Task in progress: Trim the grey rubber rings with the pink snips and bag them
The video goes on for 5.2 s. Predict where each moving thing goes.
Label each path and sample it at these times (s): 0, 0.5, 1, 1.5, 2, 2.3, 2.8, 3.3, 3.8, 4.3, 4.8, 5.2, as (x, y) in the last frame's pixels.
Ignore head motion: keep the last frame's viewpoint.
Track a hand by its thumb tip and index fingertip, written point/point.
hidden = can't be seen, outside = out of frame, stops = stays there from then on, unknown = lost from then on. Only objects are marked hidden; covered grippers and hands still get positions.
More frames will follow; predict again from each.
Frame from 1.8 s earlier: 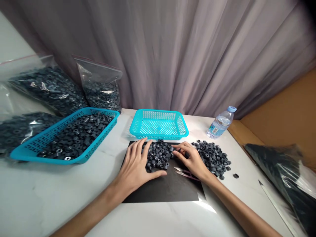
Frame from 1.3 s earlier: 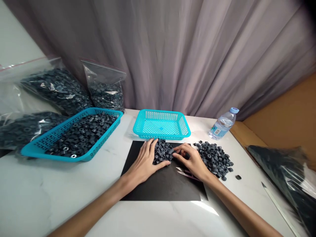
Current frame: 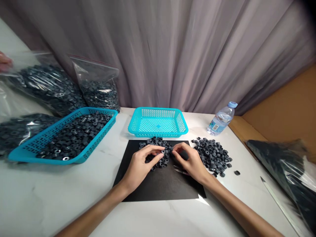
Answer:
grey rubber ring: (163, 152) (166, 152) (166, 153) (170, 160) (169, 160) (168, 160) (167, 160) (167, 161) (165, 157) stops
left hand: (164, 155)/(165, 151) (165, 153)/(166, 148) (165, 154)/(168, 150) (173, 164)/(174, 158) (167, 160)/(174, 163) (167, 160)/(173, 162) (171, 165)/(171, 158) (170, 166)/(171, 160) (166, 160)/(168, 154) (166, 159)/(169, 152) (166, 155)/(169, 152) (165, 156)/(172, 156)
right hand: (174, 152)/(174, 152) (177, 152)/(174, 148) (182, 169)/(182, 164) (182, 174)/(184, 171) (184, 154)/(179, 146) (184, 152)/(180, 152) (180, 159)/(178, 153) (182, 169)/(185, 168) (182, 177)/(186, 173) stops

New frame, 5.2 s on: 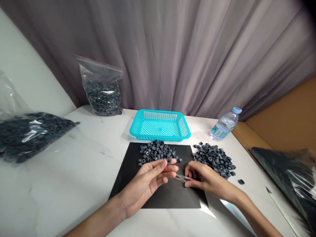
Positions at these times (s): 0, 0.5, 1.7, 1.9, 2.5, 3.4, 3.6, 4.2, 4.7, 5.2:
pink snips: (185, 179) (185, 179) (185, 180) (184, 179) (184, 179) (185, 178) (186, 178) (186, 173) (180, 166) (184, 171)
grey rubber ring: (169, 160) (170, 161) (167, 164) (167, 162) (162, 145) (161, 129) stops
grey rubber ring: hidden hidden hidden hidden hidden hidden hidden (169, 165) (175, 174) (171, 172)
left hand: (168, 161)/(174, 162) (168, 161)/(172, 163) (167, 169)/(170, 161) (167, 168)/(169, 161) (162, 147)/(162, 144) (157, 130)/(158, 131) (161, 155)/(163, 151) (166, 168)/(170, 162) (172, 179)/(179, 174) (171, 177)/(174, 171)
right hand: (184, 183)/(189, 179) (184, 183)/(188, 179) (184, 184)/(187, 179) (184, 184)/(188, 180) (183, 183)/(187, 178) (183, 183)/(187, 178) (183, 182)/(188, 178) (182, 159)/(181, 160) (178, 173)/(176, 177) (185, 173)/(186, 169)

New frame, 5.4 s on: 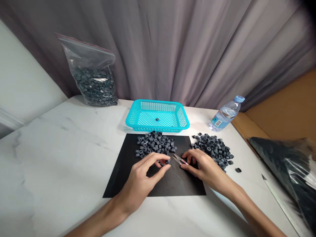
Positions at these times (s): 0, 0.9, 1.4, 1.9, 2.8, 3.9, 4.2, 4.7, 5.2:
grey rubber ring: (166, 162) (166, 161) (170, 167) (171, 166) (168, 160) (167, 153) (153, 114) (144, 125) hidden
left hand: (166, 166)/(170, 161) (166, 166)/(169, 160) (170, 171)/(173, 168) (174, 172)/(173, 165) (166, 156)/(174, 156) (164, 151)/(167, 152) (152, 116)/(157, 111) (176, 149)/(176, 143) (170, 143)/(170, 144)
right hand: (182, 164)/(183, 161) (183, 164)/(184, 162) (174, 165)/(175, 171) (194, 149)/(195, 159) (181, 158)/(180, 154) (177, 161)/(179, 160) stops

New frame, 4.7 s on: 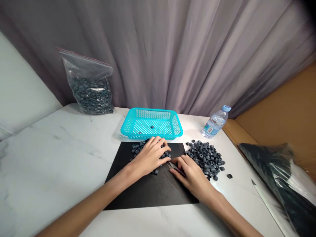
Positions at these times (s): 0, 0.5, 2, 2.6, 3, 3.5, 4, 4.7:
pink snips: (177, 169) (177, 169) (174, 170) (174, 173) (174, 174) (179, 179) stops
grey rubber ring: hidden (163, 152) (153, 162) (154, 163) (154, 162) (155, 161) (156, 163) (148, 121)
left hand: (171, 158)/(171, 151) (165, 151)/(165, 152) (150, 159)/(158, 157) (154, 165)/(159, 156) (153, 163)/(160, 159) (153, 163)/(162, 161) (153, 163)/(163, 164) (151, 127)/(153, 122)
right hand: (173, 169)/(173, 166) (173, 170)/(173, 166) (174, 174)/(173, 168) (174, 174)/(173, 168) (174, 173)/(172, 169) (159, 187)/(151, 182) (167, 180)/(167, 183) (165, 180)/(161, 178)

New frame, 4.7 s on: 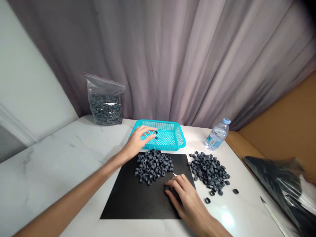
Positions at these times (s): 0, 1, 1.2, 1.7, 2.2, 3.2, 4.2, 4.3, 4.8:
grey rubber ring: (156, 132) (152, 140) stops
grey rubber ring: hidden (167, 182) (169, 184) (166, 178) (168, 181) (167, 179) (164, 140) (165, 148) (165, 170)
grey rubber ring: hidden (173, 184) (175, 188) (176, 184) (178, 182) (176, 185) (173, 184) (171, 184) (166, 190)
left hand: (158, 138)/(159, 133) (167, 182)/(166, 184) (169, 183)/(166, 186) (167, 179)/(167, 177) (167, 183)/(170, 177) (166, 181)/(171, 176) (163, 137)/(168, 139) (163, 146)/(169, 150) (163, 170)/(168, 171)
right hand: (170, 191)/(166, 188) (177, 190)/(174, 189) (175, 192)/(173, 184) (180, 187)/(178, 187) (182, 185)/(181, 185) (180, 188)/(178, 189) (178, 187)/(176, 190) (176, 189)/(174, 192) (171, 193)/(167, 191)

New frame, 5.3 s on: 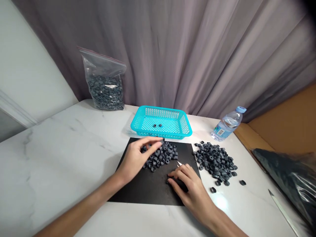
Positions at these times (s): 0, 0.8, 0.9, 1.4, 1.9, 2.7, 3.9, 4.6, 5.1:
grey rubber ring: (162, 141) (156, 117) stops
grey rubber ring: (168, 178) (177, 174) (177, 174) (179, 167) (179, 169) (179, 170) (177, 171) stops
grey rubber ring: hidden (172, 174) (172, 174) (172, 168) (172, 167) (172, 166) hidden hidden hidden
left hand: (160, 143)/(162, 140) (174, 178)/(175, 172) (173, 176)/(175, 171) (170, 167)/(175, 165) (172, 170)/(176, 164) (171, 168)/(175, 165) (172, 175)/(178, 173) (177, 173)/(179, 173) (176, 175)/(177, 177)
right hand: (172, 180)/(170, 180) (179, 174)/(176, 177) (180, 175)/(176, 175) (184, 173)/(180, 169) (183, 177)/(179, 169) (183, 176)/(181, 169) (179, 174)/(179, 172) (181, 175)/(182, 171) (182, 173)/(181, 176)

